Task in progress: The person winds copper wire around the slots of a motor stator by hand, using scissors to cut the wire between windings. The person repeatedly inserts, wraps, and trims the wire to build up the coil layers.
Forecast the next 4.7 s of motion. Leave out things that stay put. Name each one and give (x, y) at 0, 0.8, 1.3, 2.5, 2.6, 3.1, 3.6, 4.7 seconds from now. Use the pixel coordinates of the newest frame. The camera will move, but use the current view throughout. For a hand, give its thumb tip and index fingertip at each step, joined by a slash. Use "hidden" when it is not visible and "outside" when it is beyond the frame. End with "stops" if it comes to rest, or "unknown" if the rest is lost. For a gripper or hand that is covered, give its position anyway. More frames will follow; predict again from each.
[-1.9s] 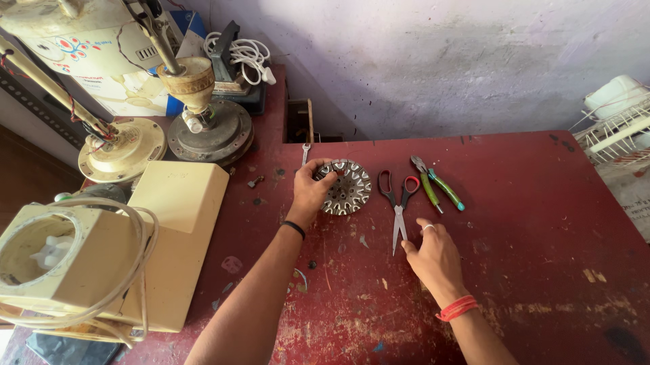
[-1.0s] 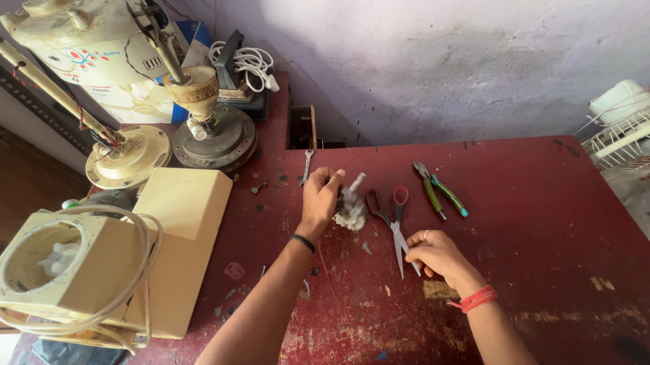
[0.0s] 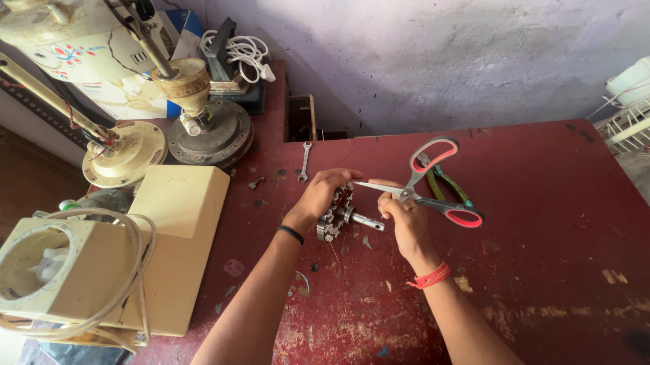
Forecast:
round slotted metal motor stator: (337, 212) (336, 213) (337, 212) (335, 212) (336, 208) (341, 197) (333, 183) (333, 195)
red and black handled scissors: (407, 194) (368, 184) (381, 184) (381, 181) (415, 168) (402, 183) (383, 173) (337, 196)
thin copper wire: (336, 255) (334, 252) (329, 251) (326, 251) (331, 250) (333, 252) hidden (322, 244)
left hand: (347, 177)/(361, 178) (347, 172)/(360, 179) (356, 177)/(363, 188) (354, 175)/(365, 173) (342, 170)/(356, 170) (332, 158)/(328, 168) (314, 152)/(319, 181) (316, 184)/(322, 180)
right hand: (386, 197)/(373, 189) (352, 192)/(356, 195) (351, 198)/(359, 204) (364, 191)/(368, 200) (389, 175)/(388, 185) (403, 197)/(414, 191) (396, 190)/(402, 180) (368, 179)/(379, 168)

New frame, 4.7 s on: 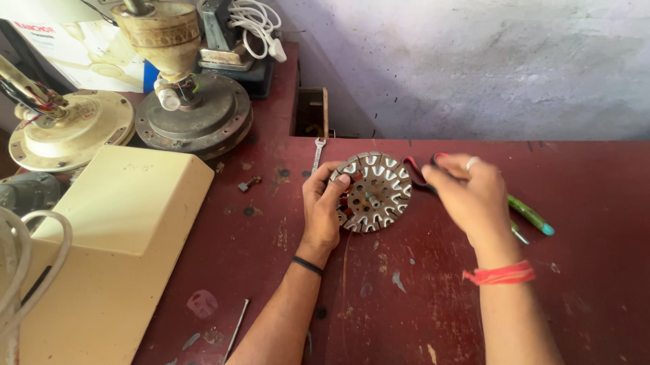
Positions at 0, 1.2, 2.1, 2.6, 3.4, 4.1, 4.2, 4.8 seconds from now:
thin copper wire: (344, 266) (356, 262) (401, 279) (390, 283) (382, 279) (362, 304) (359, 308) (367, 278)
left hand: (347, 175)/(355, 170) (353, 181)/(373, 157) (370, 182)/(364, 157) (364, 181)/(359, 145) (364, 186)/(360, 152) (367, 166)/(350, 145) (367, 167)/(352, 148) (370, 176)/(358, 153)
right hand: (427, 172)/(440, 159) (368, 192)/(388, 205) (375, 141)/(373, 139) (373, 146)/(377, 138) (375, 163)/(380, 147) (379, 166)/(379, 161) (376, 172)/(379, 177) (365, 174)/(367, 180)

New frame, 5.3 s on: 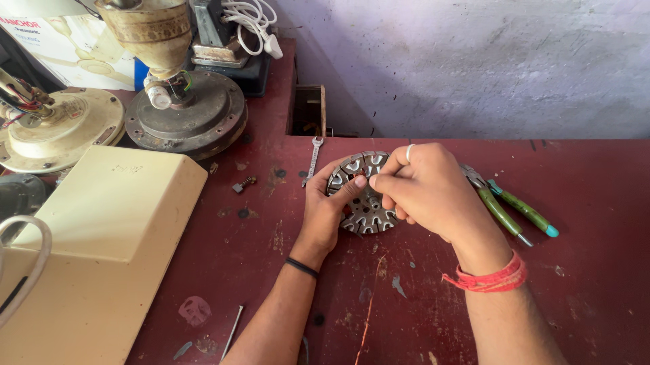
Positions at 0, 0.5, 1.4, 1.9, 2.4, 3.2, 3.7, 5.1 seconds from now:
round slotted metal motor stator: (367, 193) (365, 192) (373, 189) (372, 194) (374, 195) (370, 189) (382, 184) (377, 191)
thin copper wire: (373, 294) (392, 303) (369, 323) hidden hidden (395, 325) (352, 270) (371, 330)
left hand: (364, 179)/(361, 161) (352, 178)/(357, 165) (364, 179)/(361, 165) (363, 180)/(356, 157) (366, 182)/(359, 157) (353, 167)/(359, 152) (363, 176)/(361, 153) (346, 192)/(361, 154)
right hand: (377, 181)/(382, 188) (377, 195)/(387, 205) (347, 277)/(348, 279) outside outside (390, 195)/(386, 193) (327, 211)/(338, 219) (367, 193)/(393, 205)

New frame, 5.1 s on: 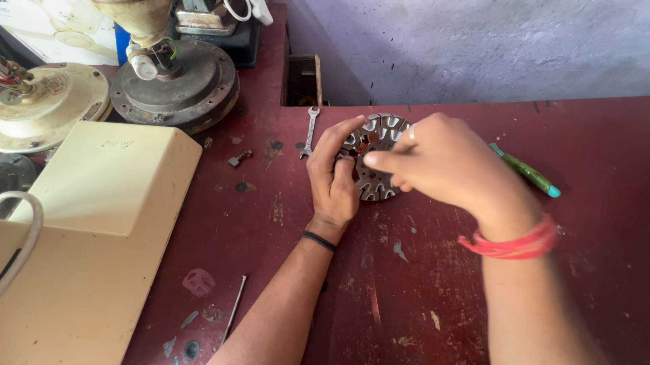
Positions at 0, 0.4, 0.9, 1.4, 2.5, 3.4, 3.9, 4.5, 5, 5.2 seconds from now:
thin copper wire: (374, 294) (425, 273) (424, 242) (396, 245) (394, 238) (385, 239) (399, 243) (409, 250) (391, 249) (352, 271)
left hand: (344, 160)/(360, 119) (369, 166)/(383, 144) (367, 168)/(363, 107) (369, 169)/(369, 107) (372, 141)/(362, 119) (359, 137)/(365, 128) (371, 143)/(365, 127) (372, 146)/(366, 142) (370, 145)/(362, 118) (373, 144)/(362, 120)
right hand: (367, 158)/(393, 171) (409, 185)/(405, 191) (407, 119)/(408, 124) (377, 112)/(381, 112) (383, 135)/(386, 129) (373, 144)/(377, 138) (387, 153)/(387, 154) (395, 151)/(393, 150) (368, 172)/(367, 177) (334, 220)/(336, 222)

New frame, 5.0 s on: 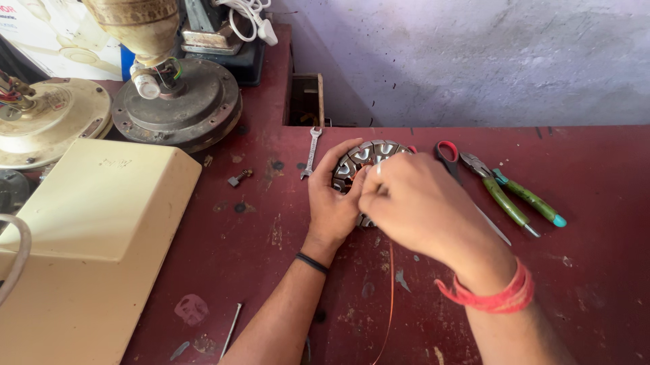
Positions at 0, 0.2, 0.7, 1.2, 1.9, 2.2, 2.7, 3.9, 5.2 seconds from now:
thin copper wire: (392, 279) (352, 303) hidden hidden (340, 325) (359, 325) (387, 276) (407, 250) hidden
right hand: (369, 199)/(368, 204) (334, 249)/(336, 251) outside/(282, 364) outside (382, 155)/(383, 132) (391, 163)/(389, 139) (379, 166)/(378, 158) (404, 141)/(401, 159) outside

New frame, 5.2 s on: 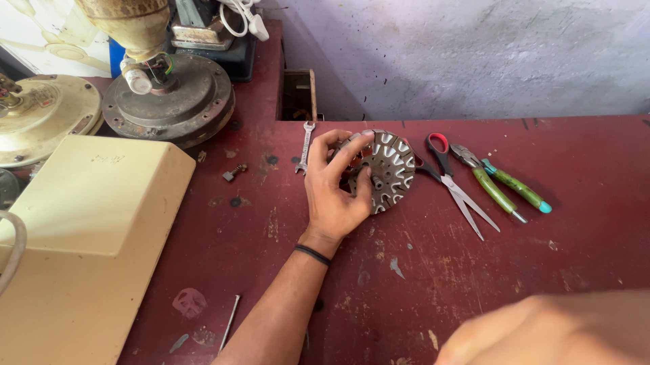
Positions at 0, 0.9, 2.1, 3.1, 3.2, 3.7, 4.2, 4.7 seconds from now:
thin copper wire: hidden (398, 307) (423, 223) (418, 221) (417, 221) (409, 218) (415, 212) (413, 208)
left hand: (364, 172)/(367, 133) (353, 182)/(371, 150) (362, 177)/(365, 132) (357, 156)/(349, 136) (357, 153)/(348, 137) (360, 153)/(350, 142) (367, 155)/(357, 147) (354, 159)/(360, 147)
right hand: outside (383, 195)/(393, 195) (384, 134)/(388, 133) (378, 148)/(373, 132) (378, 151)/(376, 137) (376, 155)/(378, 150) (384, 145)/(379, 137) (386, 150)/(385, 147)

